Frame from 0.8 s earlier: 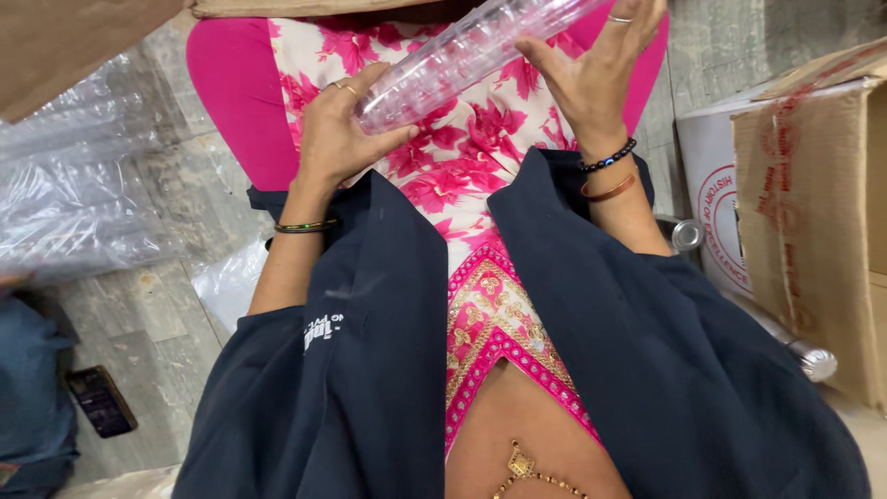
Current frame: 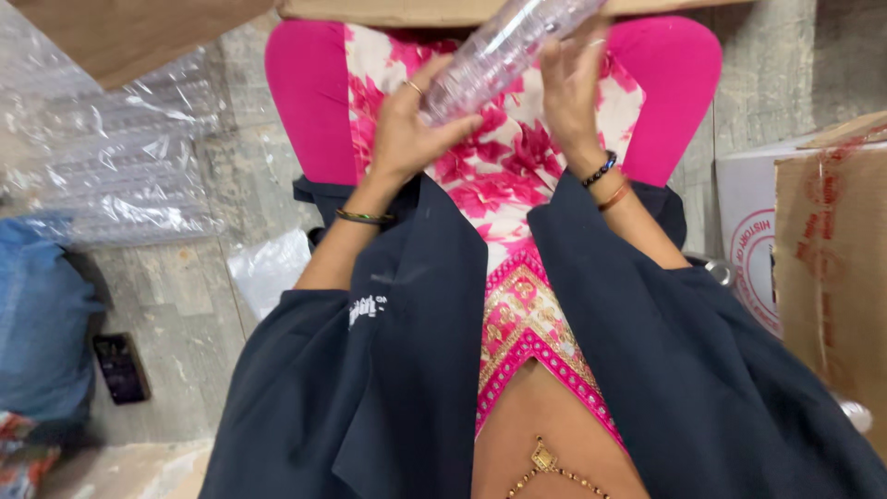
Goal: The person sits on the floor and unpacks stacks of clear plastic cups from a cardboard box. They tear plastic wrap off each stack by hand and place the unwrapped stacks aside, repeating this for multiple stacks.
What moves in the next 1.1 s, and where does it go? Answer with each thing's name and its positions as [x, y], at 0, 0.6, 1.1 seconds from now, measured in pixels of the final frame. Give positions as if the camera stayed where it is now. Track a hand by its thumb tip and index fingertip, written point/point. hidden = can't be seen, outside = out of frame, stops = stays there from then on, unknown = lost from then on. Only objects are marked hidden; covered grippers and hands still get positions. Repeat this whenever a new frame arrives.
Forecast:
long stack of clear plastic cups: [507, 50] outside outside
single clear plastic cup: hidden [425, 120] [427, 80]
left hand: [477, 121]/[450, 60] [456, 130]/[434, 92] [448, 105]/[430, 65]
right hand: [542, 65]/[592, 13] outside outside

